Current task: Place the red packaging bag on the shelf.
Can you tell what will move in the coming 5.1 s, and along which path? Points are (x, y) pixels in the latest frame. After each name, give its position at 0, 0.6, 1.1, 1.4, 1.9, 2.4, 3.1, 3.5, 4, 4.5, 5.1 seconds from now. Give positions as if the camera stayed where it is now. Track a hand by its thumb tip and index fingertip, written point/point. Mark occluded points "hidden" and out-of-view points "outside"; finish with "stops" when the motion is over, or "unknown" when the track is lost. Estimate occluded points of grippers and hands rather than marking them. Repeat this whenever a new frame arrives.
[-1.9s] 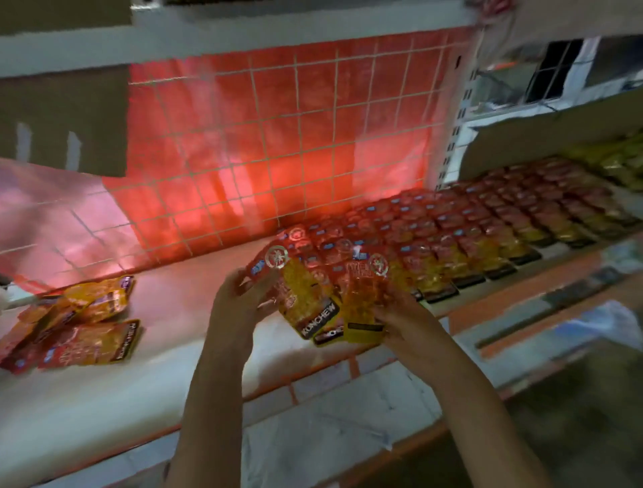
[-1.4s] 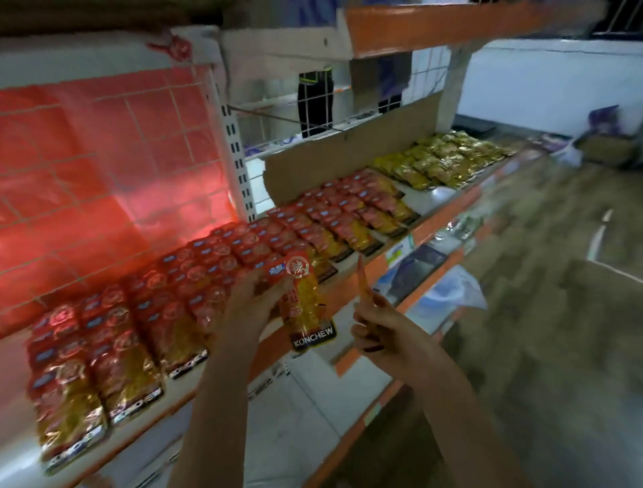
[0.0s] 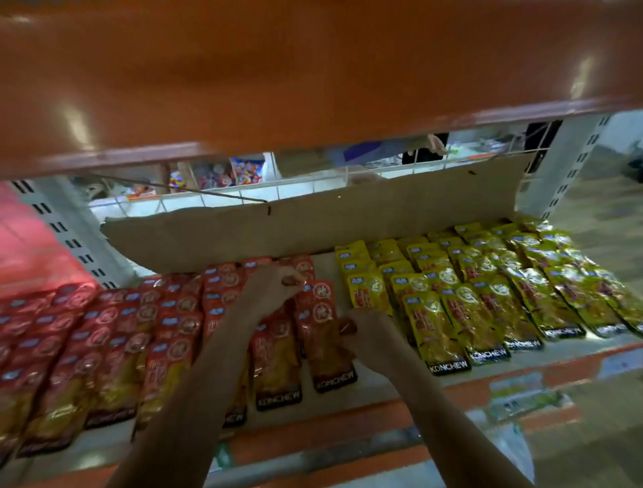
red Konchew snack packet: (316, 297) (306, 304) hidden hidden hidden hidden hidden hidden hidden hidden hidden
red Konchew snack packet: (327, 347) (317, 356) hidden hidden hidden hidden hidden hidden hidden hidden hidden
left hand: (302, 286)/(303, 278) (280, 288)/(278, 283) outside outside outside outside outside outside outside outside outside
right hand: (335, 332)/(335, 331) (317, 321)/(329, 311) outside outside outside outside outside outside outside outside outside

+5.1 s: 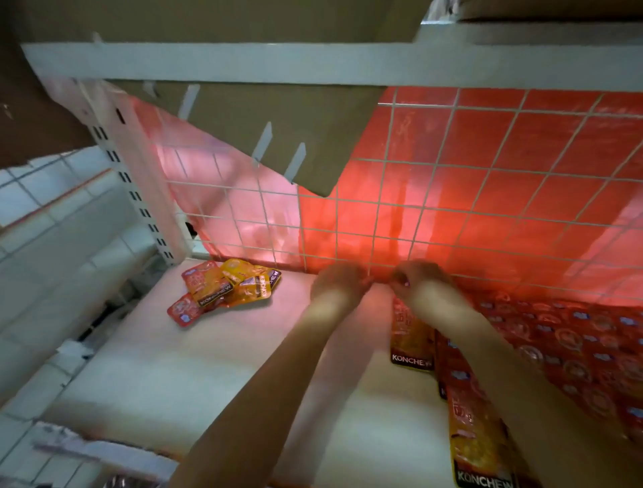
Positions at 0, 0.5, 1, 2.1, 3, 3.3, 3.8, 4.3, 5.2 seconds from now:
red Konchew snack packet: (208, 285) (208, 285) (219, 294) (241, 303) (411, 315) stops
red Konchew snack packet: (249, 290) (249, 290) (247, 315) (292, 312) (422, 374) (414, 373) (407, 369) stops
red Konchew snack packet: (188, 309) (188, 309) (188, 309) (188, 309) (188, 309) (188, 309) (188, 309) (216, 305) (211, 300)
left hand: (371, 274)/(364, 272) (196, 259)/(188, 279) (216, 287)/(194, 285) (233, 276)/(234, 277) (403, 309)/(399, 300) (396, 309)/(396, 305) (392, 304)/(388, 303) (222, 301)/(218, 300) (204, 299)/(201, 289)
right hand: (390, 279)/(391, 276) (235, 304)/(244, 278) (267, 316)/(260, 301) (297, 326)/(290, 325) (417, 393)/(432, 378) (424, 371)/(437, 372) (419, 360)/(432, 357) (278, 295)/(288, 276) (258, 283)/(258, 277)

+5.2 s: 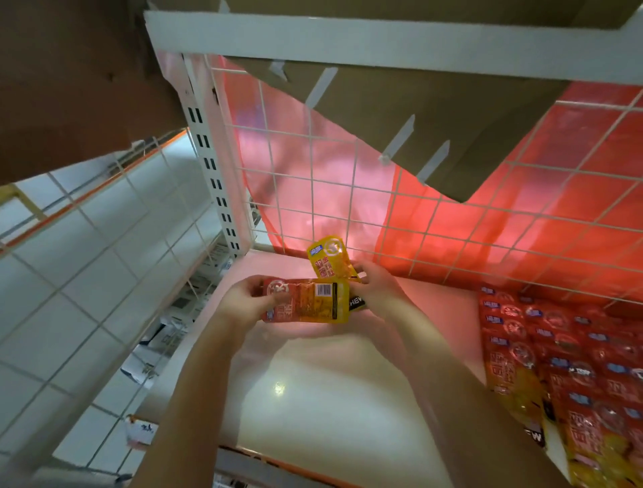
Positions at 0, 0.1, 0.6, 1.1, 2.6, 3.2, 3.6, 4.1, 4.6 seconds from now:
red Konchew snack packet: (304, 301) (308, 289) (348, 304) (389, 335) (531, 447) hidden hidden hidden hidden
yellow Konchew snack packet: (335, 268) (345, 268) (375, 296) (443, 323) outside hidden outside outside outside
left hand: (287, 297)/(284, 286) (289, 283)/(288, 276) (329, 267)/(338, 286) (378, 300)/(394, 297) outside outside outside outside outside
right hand: (341, 283)/(343, 277) (349, 286)/(350, 280) (380, 313)/(383, 305) (449, 339)/(447, 329) outside unknown

